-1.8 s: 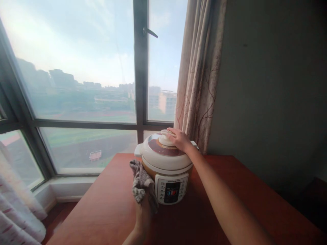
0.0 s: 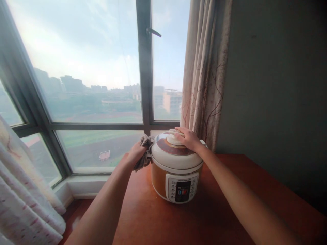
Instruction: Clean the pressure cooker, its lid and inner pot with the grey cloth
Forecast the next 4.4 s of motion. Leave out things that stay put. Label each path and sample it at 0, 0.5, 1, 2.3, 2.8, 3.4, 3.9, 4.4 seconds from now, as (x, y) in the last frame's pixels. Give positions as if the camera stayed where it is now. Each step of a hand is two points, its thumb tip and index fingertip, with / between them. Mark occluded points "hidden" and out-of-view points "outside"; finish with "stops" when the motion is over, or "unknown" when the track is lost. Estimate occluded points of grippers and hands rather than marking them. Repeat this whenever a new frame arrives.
grey cloth: (145, 152) (145, 151) (144, 152) (144, 152) (144, 152) (144, 152) (145, 149) (159, 142)
white and brown cooker lid: (176, 148) (176, 148) (177, 145) (224, 151) (249, 188) (239, 198) (239, 198) (236, 194)
right hand: (175, 134)/(174, 129) (170, 136)/(172, 129) (170, 133)/(174, 133) (218, 132)/(220, 125) (244, 165)/(248, 156) (231, 179)/(233, 170) (227, 176)/(230, 173) (204, 148)/(202, 147)

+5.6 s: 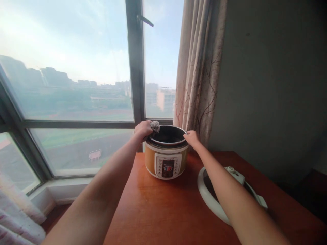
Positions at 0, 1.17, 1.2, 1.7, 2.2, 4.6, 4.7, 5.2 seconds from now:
grey cloth: (153, 128) (144, 106) (144, 105) (133, 137) (125, 196) hidden (152, 197) (151, 193)
gold and white pressure cooker body: (166, 159) (168, 148) stops
dark metal inner pot: (167, 136) (170, 120) (170, 119) (170, 149) (167, 218) (174, 230) stops
left hand: (153, 132)/(153, 127) (149, 108)/(147, 102) (148, 108)/(146, 101) (141, 139)/(135, 128) (134, 200)/(129, 181) unknown
right hand: (185, 136)/(185, 139) (192, 116)/(190, 114) (193, 116)/(191, 114) (202, 143)/(201, 133) (202, 208)/(199, 192) (189, 188)/(184, 170) (184, 189)/(179, 169) (176, 219)/(168, 212)

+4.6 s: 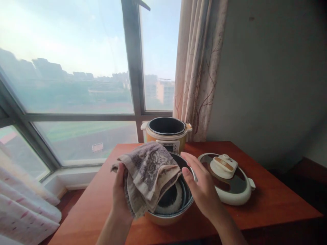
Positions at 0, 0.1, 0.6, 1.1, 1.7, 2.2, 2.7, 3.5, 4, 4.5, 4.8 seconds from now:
grey cloth: hidden (153, 177) (152, 174) (186, 174) (202, 178) (178, 210) (175, 217) (174, 209) (181, 206) (185, 204) (179, 208)
dark metal inner pot: (171, 197) (171, 197) (171, 197) (171, 197) (171, 197) (165, 184) (166, 185) (165, 184) (165, 185) (166, 186) (165, 183)
right hand: (184, 168)/(180, 155) (180, 169)/(176, 154) (173, 193)/(166, 188) (183, 197)/(178, 170) (211, 173)/(207, 163) (175, 234)/(163, 202) (175, 234)/(170, 209) (167, 223)/(168, 213) (180, 217)/(180, 211) (183, 216)/(182, 209) (173, 222)/(175, 217)

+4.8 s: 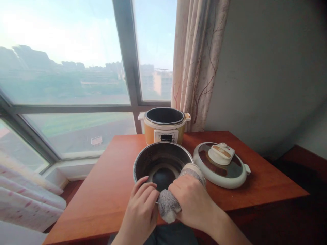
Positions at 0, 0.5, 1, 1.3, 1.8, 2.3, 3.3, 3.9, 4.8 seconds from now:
grey cloth: (178, 193) (186, 192) (179, 194) (178, 196) (182, 192) (178, 197) (180, 194) (186, 194) (181, 196)
dark metal inner pot: (163, 171) (165, 174) (165, 173) (165, 173) (164, 176) (164, 174) (162, 175) (164, 178) (166, 174)
left hand: (154, 201)/(162, 203) (141, 185)/(146, 191) (156, 200)/(165, 199) (151, 196)/(158, 201) (136, 188)/(143, 192) (154, 202)/(160, 206) (152, 205)/(163, 201) (145, 198)/(151, 207) (157, 204)/(167, 208)
right hand: (172, 205)/(174, 200) (182, 201)/(182, 196) (174, 202)/(174, 198) (174, 206)/(174, 199) (182, 199)/(179, 197) (171, 209)/(171, 203) (177, 203)/(174, 197) (185, 201)/(181, 197) (174, 208)/(172, 197)

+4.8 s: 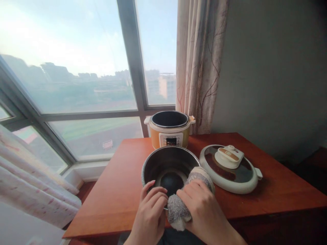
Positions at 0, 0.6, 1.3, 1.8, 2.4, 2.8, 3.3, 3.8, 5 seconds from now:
grey cloth: (186, 199) (194, 195) (186, 201) (190, 195) (187, 198) (187, 202) (187, 202) (187, 202) (184, 197)
dark metal inner pot: (171, 176) (172, 179) (173, 176) (170, 179) (171, 177) (171, 179) (167, 183) (167, 180) (172, 174)
left hand: (162, 204)/(172, 209) (143, 178)/(148, 184) (163, 208)/(171, 208) (144, 183)/(148, 192) (163, 210)/(171, 207) (157, 199)/(159, 208) (137, 182)/(144, 189) (165, 216)/(174, 214) (160, 201)/(170, 197)
right hand: (179, 210)/(177, 199) (193, 206)/(187, 198) (176, 218)/(179, 210) (189, 204)/(188, 201) (179, 212)/(182, 204) (183, 213)/(184, 208) (185, 211)/(184, 206) (181, 212)/(182, 205) (181, 200)/(179, 197)

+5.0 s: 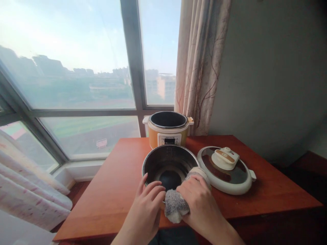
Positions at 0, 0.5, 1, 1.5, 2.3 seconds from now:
left hand: (158, 202)/(169, 198) (148, 191)/(154, 198) (142, 191)/(150, 190) (162, 204)/(167, 209) (143, 191)/(154, 188)
right hand: (178, 201)/(177, 198) (183, 204)/(181, 200) (186, 203)/(183, 198) (182, 208)/(180, 201) (184, 205)/(184, 198)

